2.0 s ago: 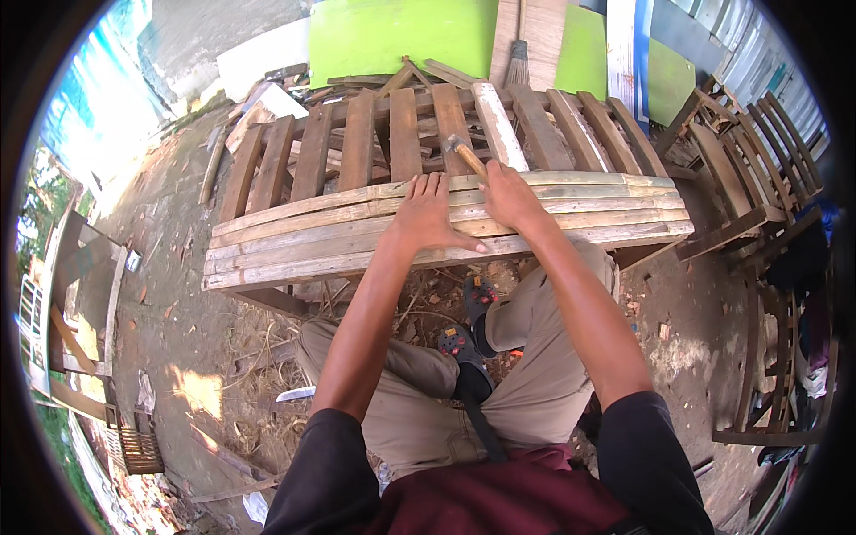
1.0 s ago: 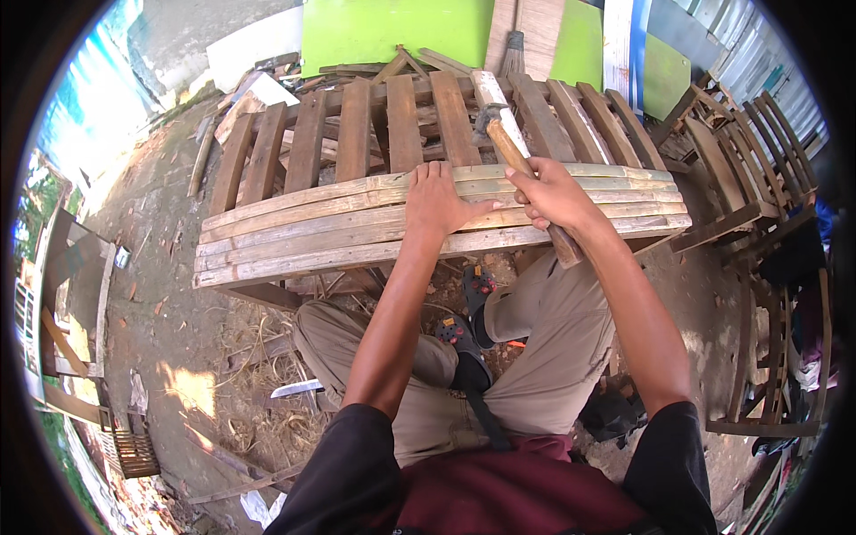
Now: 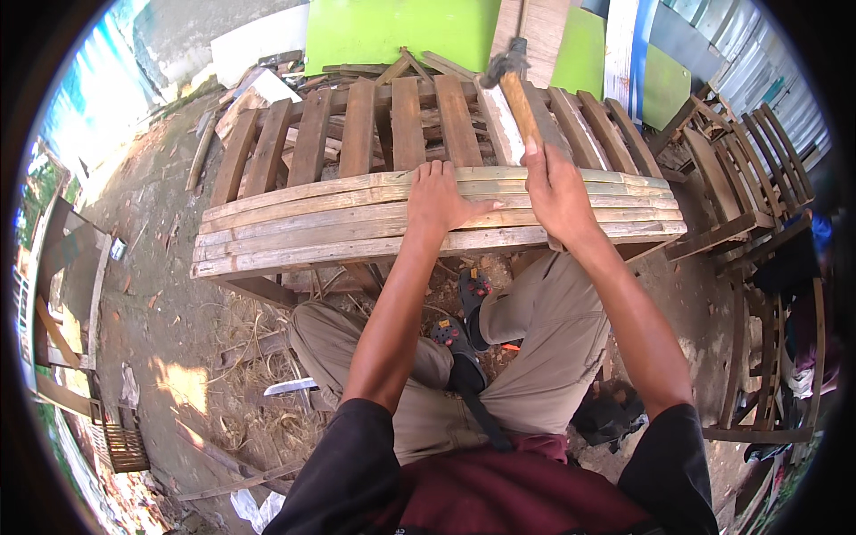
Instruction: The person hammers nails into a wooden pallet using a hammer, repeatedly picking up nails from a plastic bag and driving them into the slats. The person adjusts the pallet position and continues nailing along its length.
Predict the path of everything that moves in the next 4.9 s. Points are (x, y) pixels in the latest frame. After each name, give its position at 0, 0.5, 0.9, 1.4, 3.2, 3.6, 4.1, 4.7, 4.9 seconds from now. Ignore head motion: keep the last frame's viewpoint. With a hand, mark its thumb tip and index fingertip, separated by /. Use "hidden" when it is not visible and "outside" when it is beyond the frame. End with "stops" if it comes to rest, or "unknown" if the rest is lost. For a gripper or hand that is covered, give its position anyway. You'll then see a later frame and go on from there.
claw hammer with wooden handle: (520, 110) (504, 184) (485, 180) (539, 131) (581, 401) stops
left hand: (497, 210)/(446, 171) (501, 208)/(450, 169) (496, 211)/(448, 170) (498, 213)/(447, 174) (572, 400)/(563, 386) stops
right hand: (529, 145)/(532, 167) (516, 182)/(524, 198) (510, 198)/(516, 234) (532, 189)/(525, 226) (555, 390)/(560, 385) (542, 397)/(550, 389) (538, 398)/(543, 392) stops

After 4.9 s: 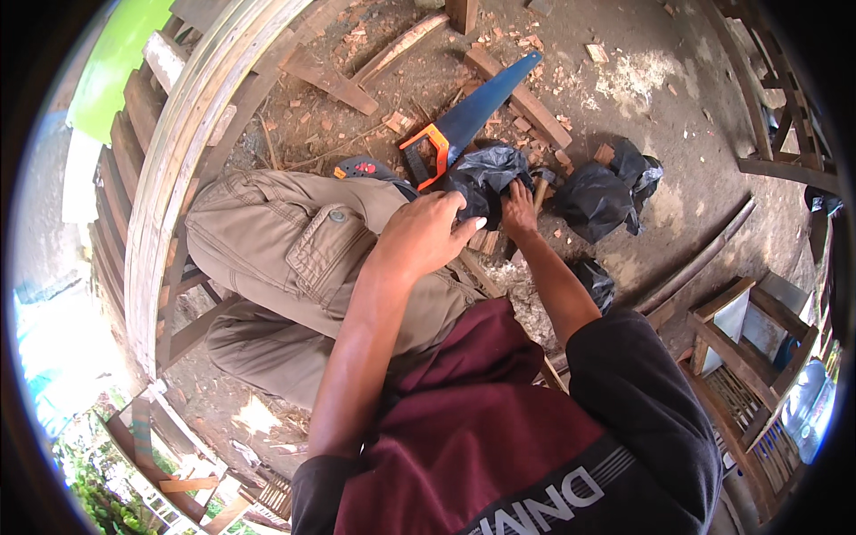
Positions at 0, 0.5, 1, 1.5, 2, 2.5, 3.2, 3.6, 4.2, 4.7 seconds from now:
small metal nail: hidden hidden (487, 200) (469, 189) (481, 187) hidden hidden (514, 189) hidden hidden
right hand: (503, 203)/(504, 196) (499, 213)/(501, 209) (504, 196)/(486, 205) (520, 210)/(537, 211) (528, 207)/(534, 219) (513, 209)/(511, 205) (502, 216)/(507, 209) (513, 205)/(520, 194) (535, 202)/(544, 200) (530, 204)/(536, 217)

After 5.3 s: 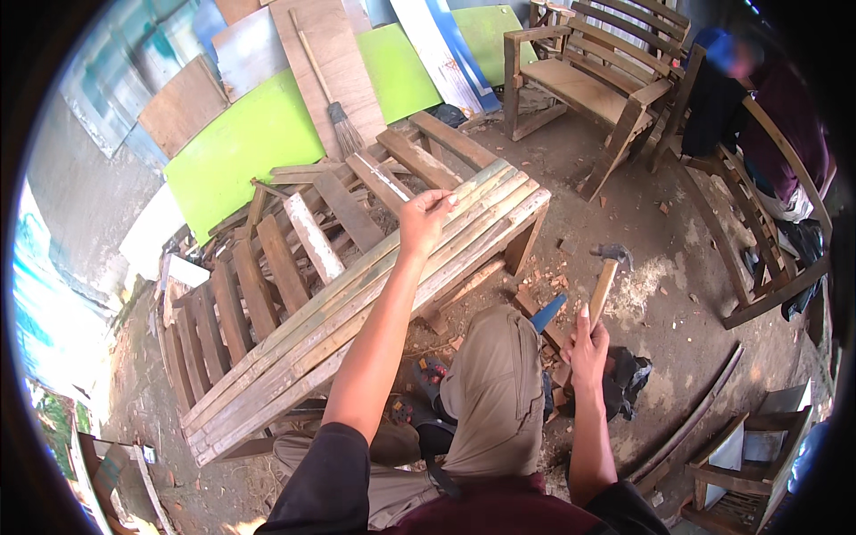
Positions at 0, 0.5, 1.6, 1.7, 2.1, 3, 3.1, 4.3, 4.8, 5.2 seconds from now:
claw hammer with wooden handle: (602, 293) (547, 265) (496, 208) (491, 202) (486, 202) (483, 196) (484, 193) (488, 185) (493, 194) (516, 179)
small metal nail: (451, 198) (462, 190) (467, 191) (468, 190) (466, 190) (467, 190) (467, 192) hidden hidden hidden
left hand: (453, 200)/(454, 196) (459, 190)/(457, 188) (464, 192)/(463, 187) (466, 194)/(465, 189) (464, 193)/(462, 188) (465, 194)/(463, 189) (465, 194)/(464, 189) (448, 199)/(440, 181) stops
right hand: (585, 309)/(575, 329) (529, 278)/(519, 298) (486, 230)/(496, 249) (484, 224)/(496, 244) (480, 221)/(495, 237) (479, 217)/(495, 235) (479, 216)/(494, 234) (479, 209)/(493, 226) (486, 215)/(498, 232) (495, 203)/(503, 225)

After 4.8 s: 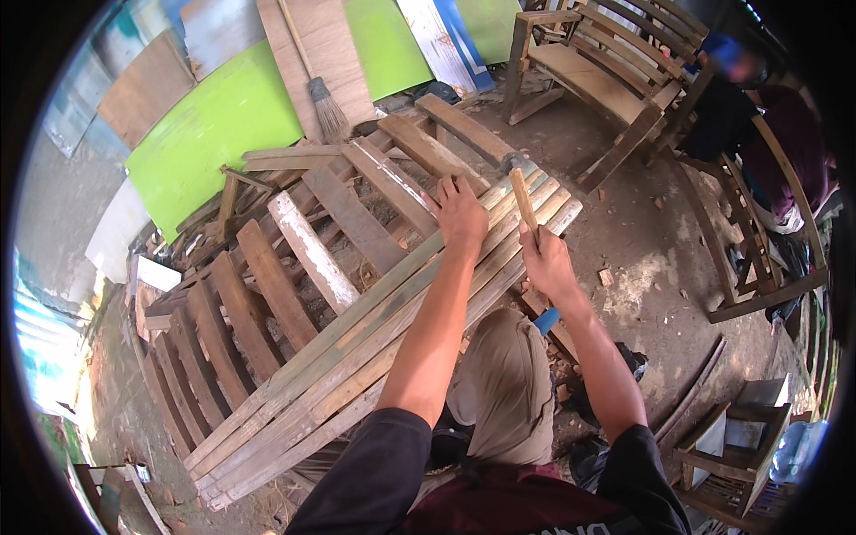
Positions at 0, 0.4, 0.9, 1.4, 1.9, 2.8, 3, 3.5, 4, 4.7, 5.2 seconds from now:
claw hammer with wooden handle: (523, 201) (550, 187) (517, 204) (515, 198) (588, 346) (556, 415) (556, 415) (556, 415) (557, 406) (571, 400) (606, 350)
left hand: (468, 195)/(458, 178) (470, 204)/(460, 178) (471, 205)/(456, 178) (462, 200)/(450, 174) (578, 323)/(579, 314) (532, 419)/(525, 410) (533, 419)/(525, 410) (534, 415)/(526, 406) (540, 414)/(532, 405) (408, 257)/(366, 249) (432, 276)/(383, 261)
right hand: (522, 228)/(530, 245) (534, 217)/(536, 239) (524, 228)/(534, 248) (520, 227)/(530, 246) (581, 364)/(582, 370) (516, 400)/(523, 404) (515, 398)/(521, 401) (515, 412)/(521, 413) (546, 417)/(555, 412) (563, 406)/(569, 405) (593, 371)/(591, 369)

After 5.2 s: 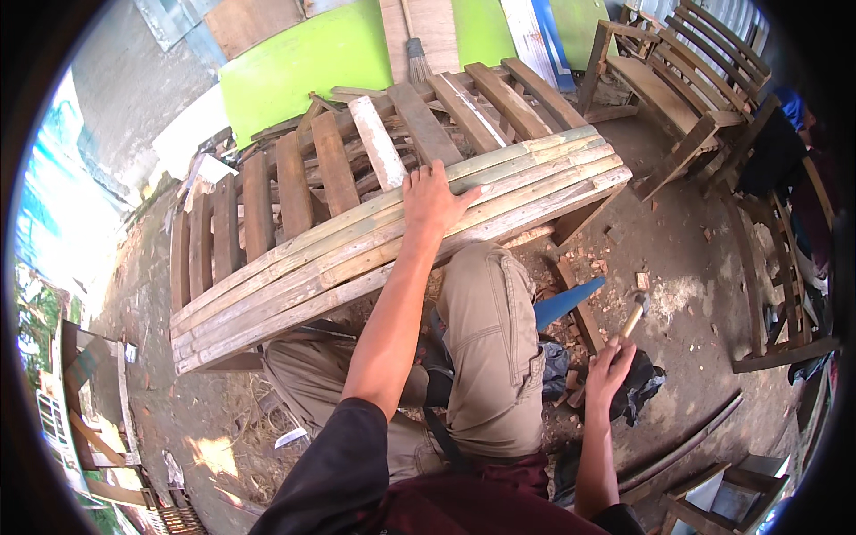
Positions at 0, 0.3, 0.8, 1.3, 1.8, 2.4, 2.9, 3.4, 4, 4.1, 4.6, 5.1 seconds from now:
claw hammer with wooden handle: (630, 325) (595, 229) (541, 189) (512, 202) (557, 209) (578, 225) (558, 182) (527, 142) (533, 131) (523, 139) (533, 129) (528, 145)
small metal nail: hidden hidden hidden (498, 234) (480, 159) (497, 141) (505, 146) stops
left hand: (478, 190)/(437, 168) (477, 179)/(434, 162) (499, 222)/(497, 208) (495, 240)/(497, 229) (480, 162)/(481, 159) (497, 140)/(496, 139) (505, 146)/(500, 142) stops
right hand: (612, 342)/(610, 343) (570, 260)/(571, 259) (524, 229)/(529, 221) (499, 247)/(503, 231) (530, 241)/(547, 222) (566, 238)/(574, 224) (547, 196)/(555, 182) (528, 161)/(534, 147) (531, 152)/(539, 138) stops

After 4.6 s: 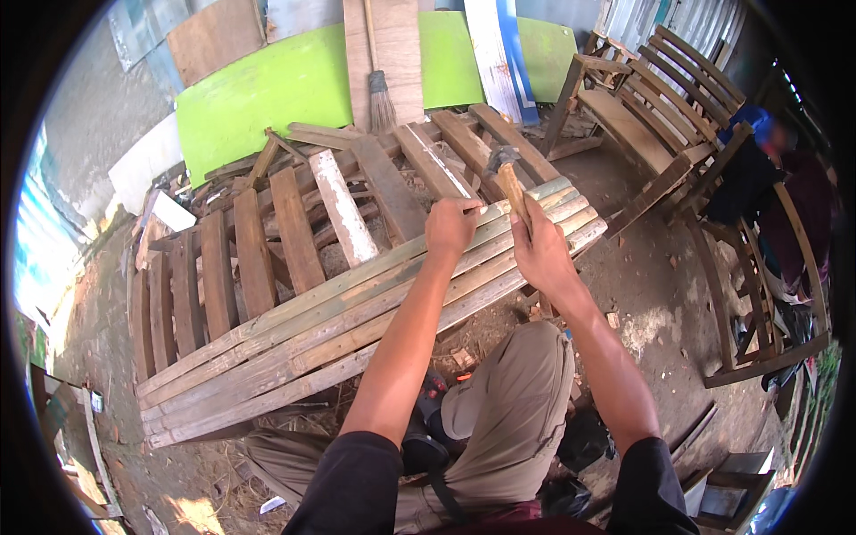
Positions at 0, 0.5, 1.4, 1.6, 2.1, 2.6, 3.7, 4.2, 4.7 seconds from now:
claw hammer with wooden handle: (514, 195) (507, 213) (533, 209) (526, 197) (533, 201) (515, 215) (566, 135) (579, 113) (578, 144)
left hand: (478, 210)/(476, 203) (480, 211)/(478, 204) (472, 233)/(462, 209) (476, 246)/(452, 215) (478, 246)/(449, 216) unknown
right hand: (513, 219)/(520, 203) (510, 224)/(519, 207) (530, 232)/(526, 230) (525, 225)/(522, 222) (525, 236)/(530, 256) (524, 243)/(522, 268) (571, 187)/(543, 209) (579, 180)/(552, 203) (579, 210)/(548, 237)

